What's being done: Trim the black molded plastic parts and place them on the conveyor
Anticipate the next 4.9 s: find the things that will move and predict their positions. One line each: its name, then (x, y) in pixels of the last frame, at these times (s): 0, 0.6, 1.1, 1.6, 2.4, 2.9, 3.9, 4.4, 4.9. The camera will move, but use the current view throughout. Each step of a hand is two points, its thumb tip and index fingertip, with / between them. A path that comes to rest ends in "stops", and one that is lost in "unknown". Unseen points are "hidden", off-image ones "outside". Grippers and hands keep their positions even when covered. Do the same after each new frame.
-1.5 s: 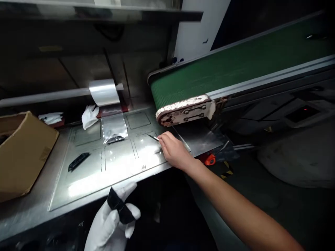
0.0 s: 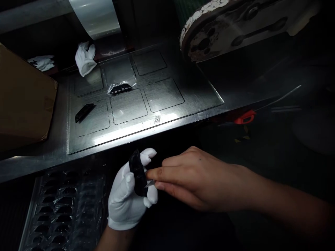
craft knife with a cream handle: (151, 183) (151, 154) (157, 148) (152, 158) (159, 163) (159, 162) (175, 90) (195, 90) (195, 90)
orange air blow gun: (244, 118) (244, 118) (244, 118) (244, 118) (244, 118) (244, 118) (244, 118) (247, 116) (215, 172)
black molded plastic part: (138, 174) (146, 175) (147, 172) (142, 170) (147, 166) (143, 160) (142, 150) (157, 155) (163, 156)
left hand: (132, 169)/(146, 157) (147, 175)/(154, 160) (147, 168)/(157, 160) (140, 169)/(148, 152) (144, 165)/(146, 152) (140, 160)/(143, 149) (138, 147)/(142, 139) unknown
right hand: (161, 185)/(146, 176) (159, 158)/(155, 153) (164, 151)/(160, 148) (158, 162)/(155, 158) (170, 164)/(172, 166) (170, 163)/(176, 167) (182, 90)/(174, 84) (232, 119)/(226, 117) (218, 180)/(217, 178)

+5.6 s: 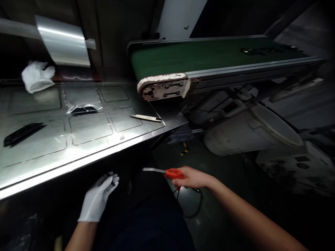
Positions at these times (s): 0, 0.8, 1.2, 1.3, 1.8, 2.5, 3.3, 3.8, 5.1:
craft knife with a cream handle: (147, 118) (147, 118) (147, 118) (147, 118) (147, 118) (147, 118) (145, 119) (79, 129) (149, 111)
orange air blow gun: (174, 174) (180, 134) stops
black molded plastic part: (112, 178) (103, 163) (108, 147) (122, 132) (140, 131) (88, 127) (84, 129) stops
black molded plastic part: (84, 110) (84, 110) (84, 110) (84, 110) (87, 121) (93, 139) (81, 135) (81, 135) (84, 195)
clear protective film strip on a roll: (75, 78) (75, 78) (75, 78) (75, 78) (79, 77) (79, 85) (79, 82) stops
left hand: (113, 176)/(113, 174) (97, 166)/(98, 154) (111, 145)/(108, 137) (105, 129)/(102, 120) (87, 103)/(90, 108) (93, 152)/(98, 145) (64, 136)/(68, 125) (73, 136)/(77, 131) (70, 212)/(63, 194)
right hand: (174, 180)/(171, 178) (142, 156)/(137, 152) (124, 147)/(123, 148) (131, 136)/(130, 138) (146, 136)/(147, 142) (98, 125)/(105, 127) (145, 119)/(144, 117) (90, 127)/(85, 129) (87, 203)/(96, 201)

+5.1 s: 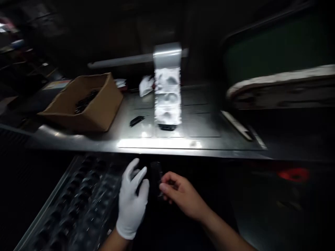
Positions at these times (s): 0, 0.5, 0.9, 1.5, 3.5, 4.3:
black molded plastic part: (157, 178) (95, 194) (111, 177) hidden hidden hidden
black molded plastic part: hidden hidden hidden hidden (271, 144) (167, 181)
left hand: (146, 182)/(146, 168) (95, 188)/(98, 192) (113, 172)/(113, 175) (169, 134)/(172, 132) (259, 148)/(262, 146) (162, 173)/(177, 167)
right hand: (157, 185)/(160, 187) (150, 196)/(152, 194) (163, 200)/(163, 199) (197, 190)/(192, 190) (303, 138)/(309, 136) (176, 175)/(176, 181)

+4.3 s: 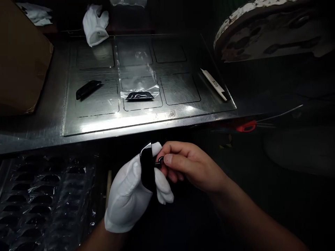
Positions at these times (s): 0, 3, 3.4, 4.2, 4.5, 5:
craft knife with a cream handle: (215, 84) (205, 99) (167, 157) (160, 170) (161, 172) (173, 148)
black molded plastic part: (148, 167) (143, 157) (162, 163) (161, 173) (161, 175) (162, 171)
left hand: (139, 160)/(159, 145) (142, 149)/(146, 134) (148, 160)/(167, 143) (149, 164)/(174, 154) (151, 164)/(171, 155) (154, 165)/(170, 152)
right hand: (159, 157)/(159, 164) (220, 100)/(207, 91) (184, 161)/(170, 158) (178, 175)/(168, 174) (180, 178)/(166, 175) (200, 153)/(177, 141)

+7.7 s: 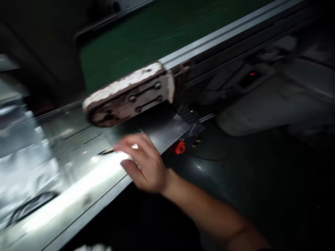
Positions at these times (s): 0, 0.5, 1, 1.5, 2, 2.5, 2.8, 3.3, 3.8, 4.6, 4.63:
craft knife with a cream handle: (116, 149) (127, 144) (127, 144) (127, 144) (127, 144) (127, 144) (127, 144) (89, 153) (108, 150) (137, 139) (137, 139)
orange air blow gun: (180, 148) (213, 159) (207, 155) (201, 151) (182, 148) stops
black molded plastic part: (31, 207) (31, 207) (31, 207) (31, 207) (31, 207) (31, 207) (31, 207) (31, 207) (31, 207) outside outside
black molded plastic part: hidden hidden (126, 220) outside outside (21, 190) (30, 184) (36, 181) stops
right hand: (129, 162)/(122, 155) (206, 155)/(194, 156) unknown

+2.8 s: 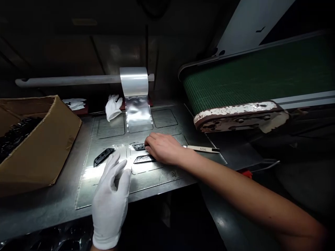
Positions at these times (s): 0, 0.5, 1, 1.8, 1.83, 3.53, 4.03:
craft knife with a cream handle: (202, 149) (177, 143) (186, 147) (208, 149) stops
black molded plastic part: (144, 159) (144, 159) (144, 159) (158, 212) (158, 217) hidden hidden
left hand: (130, 169)/(128, 160) (129, 156)/(129, 148) (129, 156)/(128, 147) (158, 233)/(171, 230) (157, 240)/(171, 236) unknown
right hand: (149, 146)/(151, 145) (185, 149)/(179, 143) (196, 150)/(188, 146) outside outside outside/(331, 173) unknown

